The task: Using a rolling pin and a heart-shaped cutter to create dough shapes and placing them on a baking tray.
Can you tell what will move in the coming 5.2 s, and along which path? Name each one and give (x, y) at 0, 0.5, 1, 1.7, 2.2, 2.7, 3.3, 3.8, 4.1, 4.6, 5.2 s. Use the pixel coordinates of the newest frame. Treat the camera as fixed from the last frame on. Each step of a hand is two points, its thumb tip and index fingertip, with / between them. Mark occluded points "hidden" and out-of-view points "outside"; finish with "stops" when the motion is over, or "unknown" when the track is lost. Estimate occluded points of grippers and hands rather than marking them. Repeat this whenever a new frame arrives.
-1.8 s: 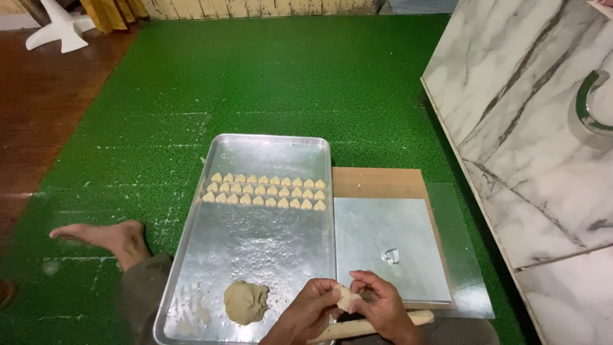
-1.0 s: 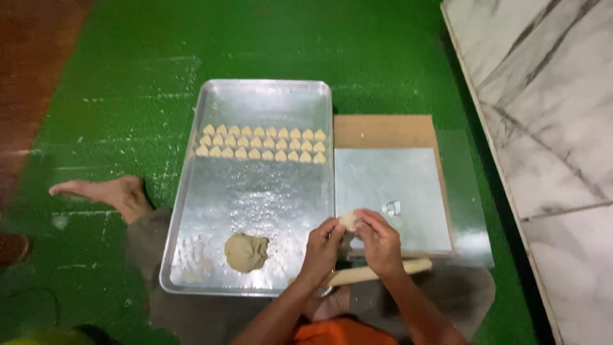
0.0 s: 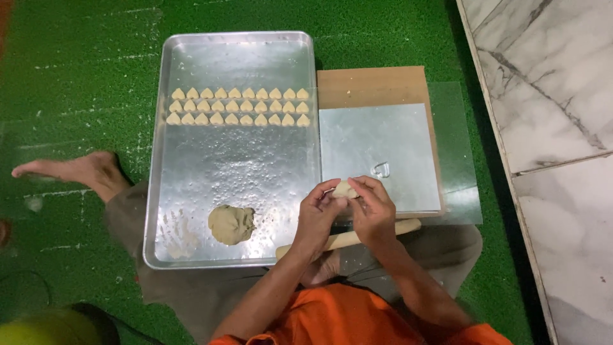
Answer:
small piece of pale dough: (344, 190) (342, 196) (344, 199) (347, 201) (345, 198) (339, 202) (341, 201) (345, 208) (343, 198) (340, 200) (347, 202)
left hand: (346, 200)/(342, 183) (335, 195)/(342, 183) (336, 196)/(337, 189) (338, 200)/(342, 189) (339, 204)/(342, 196) (330, 197)/(336, 205) (336, 200)/(338, 196) (339, 206)/(341, 202) (340, 200)/(338, 195) (336, 200)/(338, 197) (339, 203)/(344, 193)
right hand: (348, 196)/(349, 177) (352, 195)/(350, 187) (356, 194)/(360, 183) (353, 198)/(354, 184) (345, 204)/(340, 194) (337, 216)/(346, 188) (351, 198)/(343, 193) (346, 204)/(351, 200) (337, 210)/(347, 182) (346, 203)/(338, 204) (352, 194)/(347, 195)

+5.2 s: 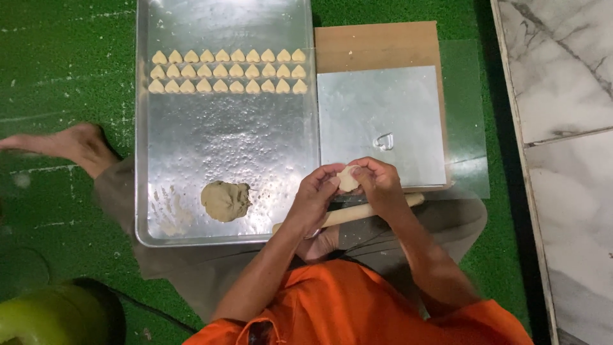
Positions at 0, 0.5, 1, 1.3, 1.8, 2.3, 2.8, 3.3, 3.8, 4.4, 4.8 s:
small piece of pale dough: (348, 178) (349, 174) (346, 170) (342, 175) (348, 175) (341, 177) (339, 178) (347, 172) (349, 170) (347, 175) (347, 165)
metal heart-shaped cutter: (384, 142) (384, 142) (384, 142) (384, 142) (384, 142) (384, 142) (383, 148) (399, 135) stops
left hand: (339, 180)/(344, 168) (338, 179)/(341, 175) (335, 171)/(335, 167) (341, 177)/(341, 171) (338, 178)/(341, 173) (337, 177)/(340, 173) (341, 174)/(343, 172) (344, 167)/(346, 162) (343, 174)/(343, 159) (341, 170)/(341, 158) (311, 232)/(309, 212)
right hand: (353, 169)/(348, 170) (346, 182)/(355, 160) (344, 184)/(350, 163) (345, 185)/(360, 158) (347, 182)/(355, 166) (351, 178)/(352, 162) (376, 157)/(379, 152) (370, 167)/(371, 155) (362, 168)/(354, 162) (352, 178)/(356, 173) (370, 175)/(367, 175)

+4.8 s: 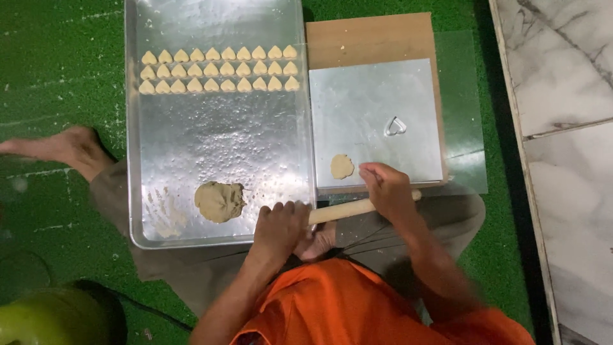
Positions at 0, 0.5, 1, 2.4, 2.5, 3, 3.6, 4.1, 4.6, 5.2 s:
wooden rolling pin: (345, 209) (339, 196) (341, 172) (336, 159) (336, 162) (337, 159) (342, 149) (345, 146) (346, 174) (342, 178)
left hand: (305, 228)/(302, 208) (296, 208)/(292, 192) (307, 161)/(292, 165) (299, 141)/(287, 120) (300, 147)/(289, 126) (299, 153)/(291, 128) (294, 139)/(293, 150) (298, 150)/(295, 163) (299, 176)/(294, 187) (306, 155)/(296, 143)
right hand: (362, 169)/(360, 169) (377, 203)/(382, 186) (378, 168)/(370, 149) (373, 149)/(377, 121) (373, 155)/(375, 128) (376, 155)/(379, 124) (400, 125)/(402, 106) (463, 126)/(473, 108) (462, 144)/(472, 125) (372, 168)/(373, 143)

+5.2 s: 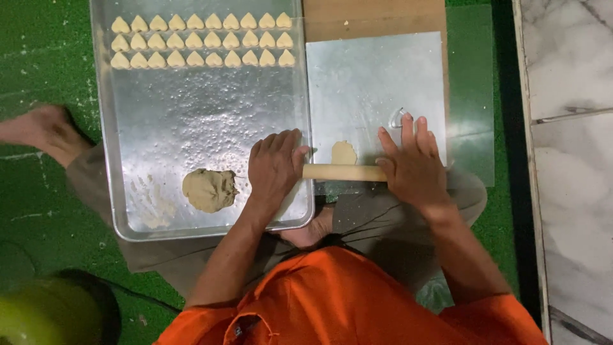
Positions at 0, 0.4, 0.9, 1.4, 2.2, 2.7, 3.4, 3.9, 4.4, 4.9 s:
wooden rolling pin: (348, 172) (348, 160) (349, 138) (349, 156) (351, 135) (346, 158) (347, 163) (350, 157) (349, 186) (324, 214)
left hand: (309, 145)/(298, 130) (311, 127)/(295, 102) (303, 84)/(292, 65) (314, 119)/(295, 95) (316, 113)/(303, 86) (313, 172)/(300, 139) (316, 185)/(303, 151) (318, 168)/(305, 132) (300, 200)/(304, 175) (278, 226)/(286, 206)
right hand: (379, 158)/(381, 131) (384, 123)/(393, 92) (408, 78)/(418, 49) (394, 116)/(415, 84) (388, 107)/(404, 73) (391, 155)/(399, 124) (386, 168)/(400, 135) (381, 155)/(398, 120) (382, 216)/(394, 181) (350, 145)/(331, 143)

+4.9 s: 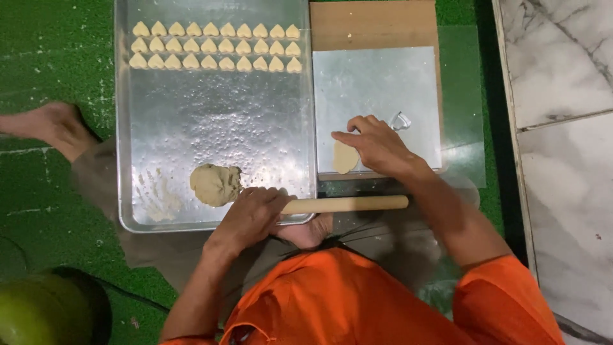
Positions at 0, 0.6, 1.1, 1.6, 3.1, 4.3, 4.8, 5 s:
small piece of pale dough: (345, 155) (343, 164) (348, 135) stops
metal heart-shaped cutter: (400, 122) (400, 122) (401, 123) (401, 124) (350, 135) stops
left hand: (283, 218)/(291, 199) (281, 208)/(292, 191) (289, 209)/(297, 191) (347, 145)/(350, 126) (347, 141)/(345, 127) (349, 133)/(351, 127) stops
right hand: (352, 143)/(335, 142) (344, 156)/(347, 159) (348, 115)/(346, 121) (406, 128)/(408, 120) (353, 143)/(357, 127) (355, 133)/(352, 126) (355, 139)/(349, 133) (357, 132)/(353, 134)

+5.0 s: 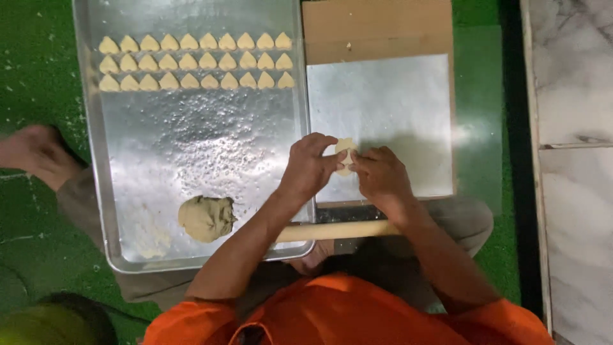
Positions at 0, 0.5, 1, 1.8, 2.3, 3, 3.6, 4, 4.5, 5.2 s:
small piece of pale dough: (345, 156) (349, 169) (353, 181) (351, 176) (350, 174) (348, 168) (341, 174) (343, 178) (304, 196) (284, 103)
metal heart-shaped cutter: (346, 159) (350, 168) (358, 184) (357, 201) (367, 193) (347, 205) (332, 214) stops
ring-shaped dough scrap: hidden hidden hidden (344, 185) (336, 197) stops
left hand: (344, 158)/(344, 154) (340, 159)/(345, 167) (347, 201)/(347, 202) (348, 201)/(340, 184) (340, 205)/(332, 199) (343, 179)/(343, 162) (339, 192)/(333, 166) (348, 195)/(339, 174) (302, 202)/(302, 186) (283, 113)/(280, 99)
right hand: (355, 162)/(350, 162) (351, 174)/(366, 137) (355, 185)/(354, 174) (362, 206)/(352, 209) (359, 187)/(358, 185) (356, 173)/(354, 160) (348, 179)/(349, 164) (347, 179)/(350, 171) (349, 199)/(355, 187) (364, 188)/(368, 180)

